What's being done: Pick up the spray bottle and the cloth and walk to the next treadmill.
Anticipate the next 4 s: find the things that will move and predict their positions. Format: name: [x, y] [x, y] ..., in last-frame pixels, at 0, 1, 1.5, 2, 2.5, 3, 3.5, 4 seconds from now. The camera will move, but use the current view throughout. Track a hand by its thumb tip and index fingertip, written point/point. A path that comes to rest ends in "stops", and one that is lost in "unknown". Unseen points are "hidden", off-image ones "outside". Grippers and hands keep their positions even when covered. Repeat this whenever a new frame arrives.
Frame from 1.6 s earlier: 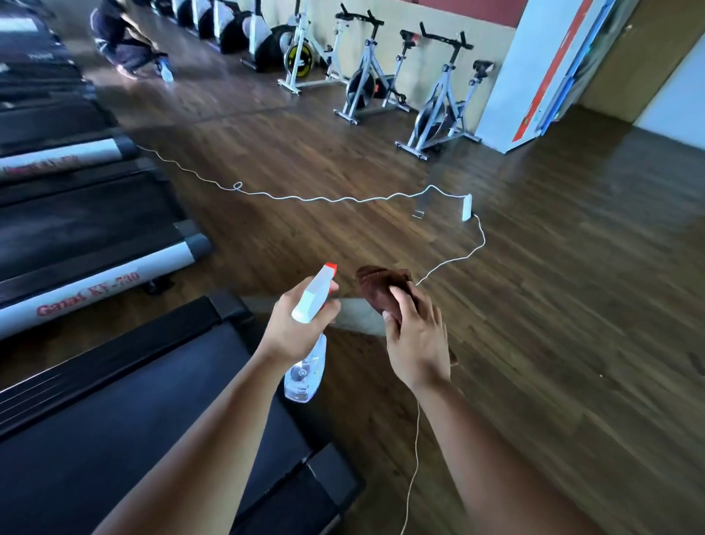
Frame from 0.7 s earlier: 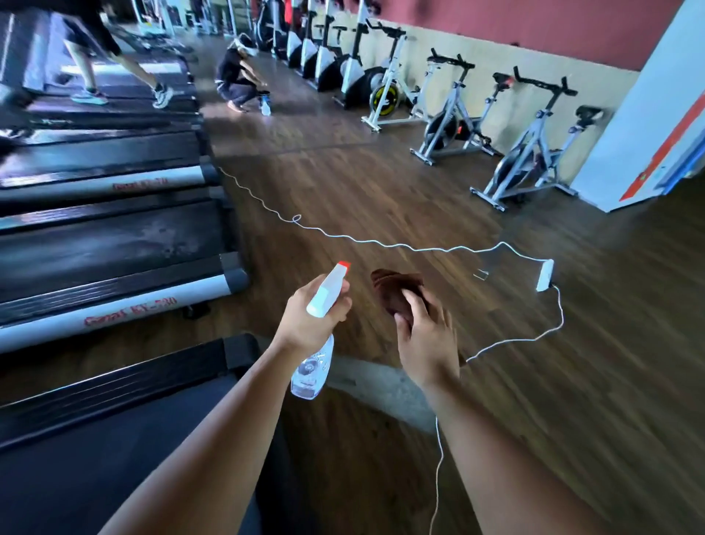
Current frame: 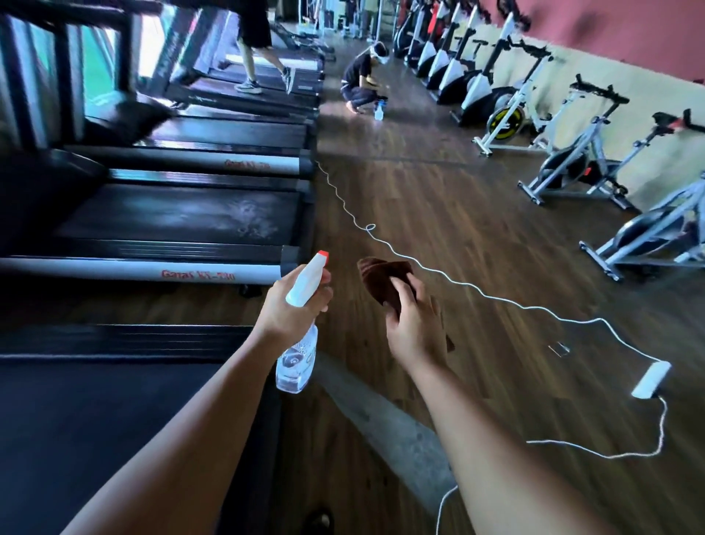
clear spray bottle with white and red trigger: [301, 336] [261, 202] [260, 169] [211, 145] [177, 122] [154, 111] [129, 110] [104, 108]
brown cloth: [392, 287] [306, 161] [280, 132] [226, 116] [193, 99] [166, 93] [155, 93] [145, 98]
left hand: [328, 289]/[328, 284] [265, 176]/[263, 165] [256, 143]/[249, 135] [207, 124]/[201, 117] [174, 102]/[168, 97] [150, 94]/[145, 89] [132, 95]/[128, 91] [115, 96]/[116, 92]
right hand: [387, 308]/[393, 281] [308, 170]/[306, 162] [284, 137]/[279, 131] [231, 121]/[224, 115] [198, 104]/[193, 98] [172, 97]/[166, 92] [158, 97]/[156, 92] [145, 105]/[146, 97]

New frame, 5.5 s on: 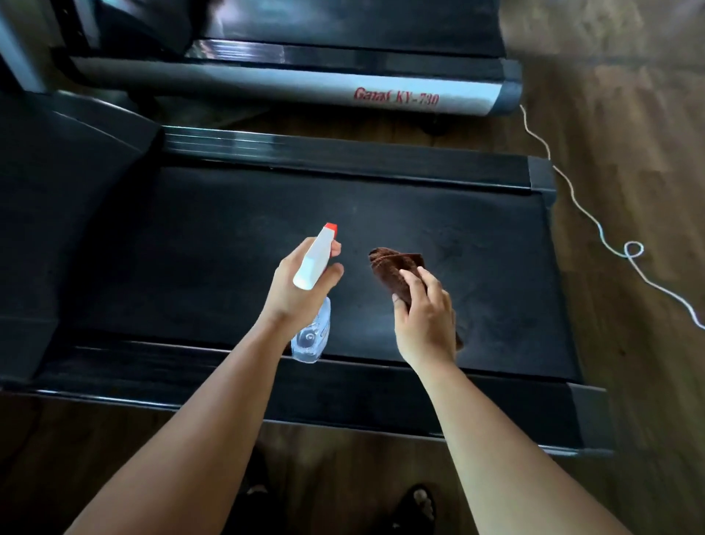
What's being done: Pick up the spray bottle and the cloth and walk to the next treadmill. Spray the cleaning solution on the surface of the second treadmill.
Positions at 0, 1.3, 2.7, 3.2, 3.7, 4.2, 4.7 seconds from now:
clear spray bottle with white and red trigger: [314, 309] [269, 384] [209, 384] [192, 374] [177, 383] [171, 407] [222, 395]
brown cloth: [402, 277] [347, 350] [283, 347] [277, 343] [278, 343] [278, 343] [319, 352]
left hand: [335, 270]/[338, 252] [284, 356]/[284, 345] [218, 356]/[216, 348] [197, 342]/[195, 338] [169, 344]/[169, 349] [168, 364]/[169, 368] [237, 360]/[234, 362]
right hand: [396, 299]/[404, 275] [343, 367]/[351, 344] [279, 361]/[284, 344] [266, 356]/[274, 334] [266, 357]/[274, 336] [267, 359]/[273, 336] [311, 368]/[317, 346]

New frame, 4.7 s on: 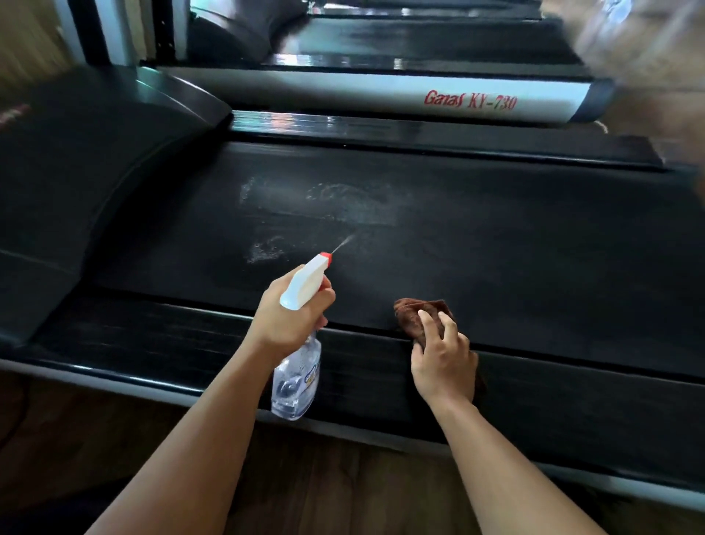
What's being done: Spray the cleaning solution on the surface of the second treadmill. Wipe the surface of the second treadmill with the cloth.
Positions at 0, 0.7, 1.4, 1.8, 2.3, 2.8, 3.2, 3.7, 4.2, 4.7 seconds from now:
clear spray bottle with white and red trigger: [301, 349] [353, 372] [437, 379] [378, 370] [242, 313] [132, 287] [98, 285] [82, 295] [71, 295] [84, 300]
brown cloth: [427, 324] [491, 350] [551, 366] [517, 360] [381, 320] [289, 293] [254, 297] [240, 307] [239, 317] [251, 319]
left hand: [329, 294]/[324, 298] [413, 326]/[403, 332] [513, 340]/[509, 346] [438, 326]/[431, 323] [256, 273]/[255, 255] [129, 249]/[122, 226] [89, 246]/[75, 220] [63, 260]/[46, 246] [115, 307]/[55, 300] [257, 300]/[229, 281]
right hand: [414, 347]/[423, 315] [476, 370]/[486, 342] [530, 384]/[545, 360] [498, 379]/[512, 353] [371, 343]/[382, 313] [279, 316]/[286, 289] [243, 326]/[250, 298] [224, 329]/[235, 299] [238, 331]/[255, 306] [320, 324]/[333, 302]

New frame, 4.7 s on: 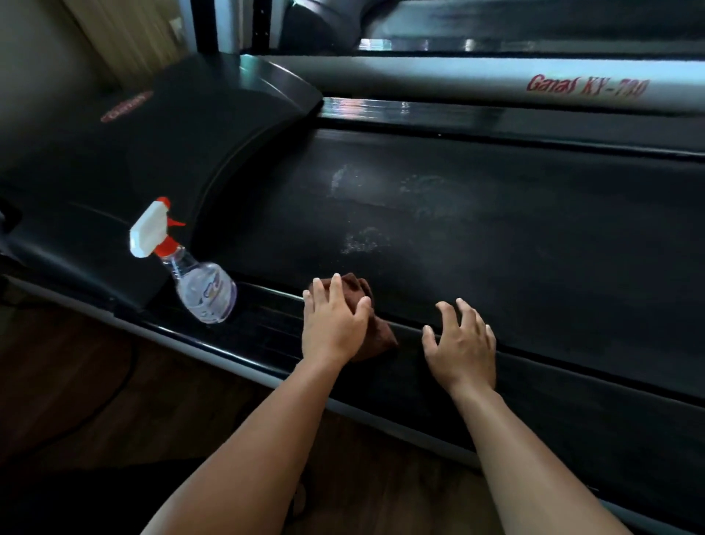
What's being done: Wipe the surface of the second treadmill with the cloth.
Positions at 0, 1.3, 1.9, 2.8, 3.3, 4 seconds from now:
brown cloth: [355, 313] [297, 226] [360, 203] [370, 211] [282, 212] [340, 236]
left hand: [365, 295]/[334, 272] [303, 242]/[305, 224] [372, 210]/[371, 195] [377, 223]/[381, 207] [293, 219]/[287, 205] [346, 252]/[348, 236]
right hand: [427, 328]/[440, 305] [410, 263]/[419, 246] stops

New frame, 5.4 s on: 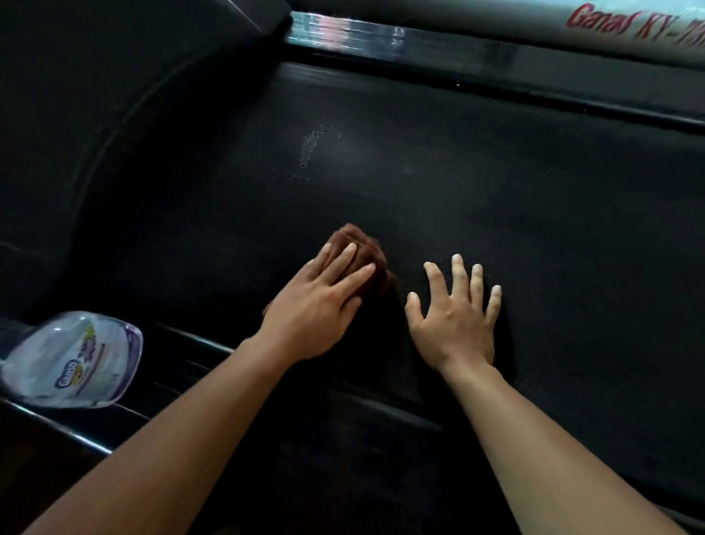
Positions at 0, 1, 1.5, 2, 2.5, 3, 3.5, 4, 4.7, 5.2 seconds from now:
brown cloth: [350, 263] [191, 172] [358, 164] [193, 144] [369, 117] [245, 100] [359, 87] [241, 98] [312, 146] [374, 166]
left hand: [358, 297]/[367, 263] [208, 176]/[191, 154] [369, 185]/[378, 156] [211, 147]/[195, 130] [379, 139]/[388, 113] [261, 108]/[251, 88] [370, 103]/[376, 80] [256, 108]/[246, 87] [321, 166]/[319, 135] [389, 186]/[388, 153]
right hand: [413, 295]/[431, 264] [369, 184]/[381, 160] [386, 186]/[399, 163] [386, 185]/[398, 163] [385, 183]/[398, 161] [385, 182]/[397, 160] [385, 182]/[397, 158] [385, 183]/[396, 160] [387, 185]/[398, 164] [430, 208]/[437, 187]

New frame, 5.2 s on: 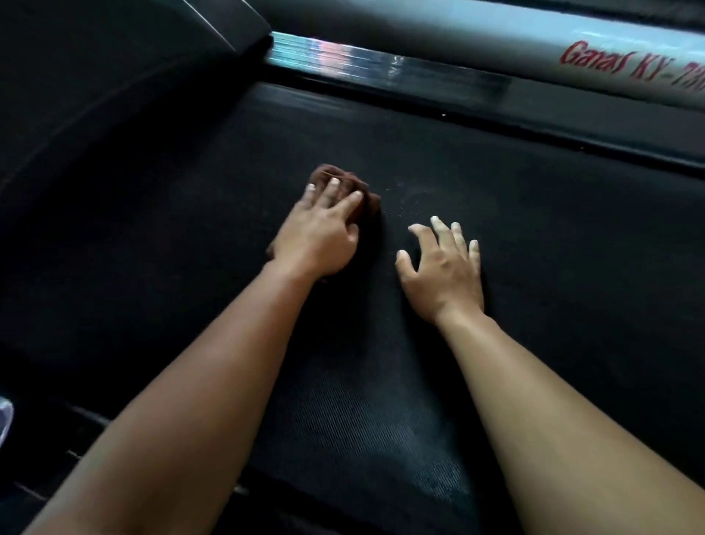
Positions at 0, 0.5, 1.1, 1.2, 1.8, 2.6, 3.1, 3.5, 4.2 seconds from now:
brown cloth: [339, 199] [321, 257] [491, 348] [431, 341] [473, 319] [481, 336] [305, 300] [470, 369] [479, 335]
left hand: [356, 222]/[357, 184] [337, 286]/[334, 242] [503, 408]/[511, 352] [436, 395]/[446, 340] [493, 371]/[490, 317] [495, 390]/[498, 336] [322, 334]/[319, 283] [487, 427]/[496, 369] [497, 385]/[502, 331]
right hand: [402, 251]/[412, 225] [492, 360]/[503, 319] [539, 437]/[551, 387] stops

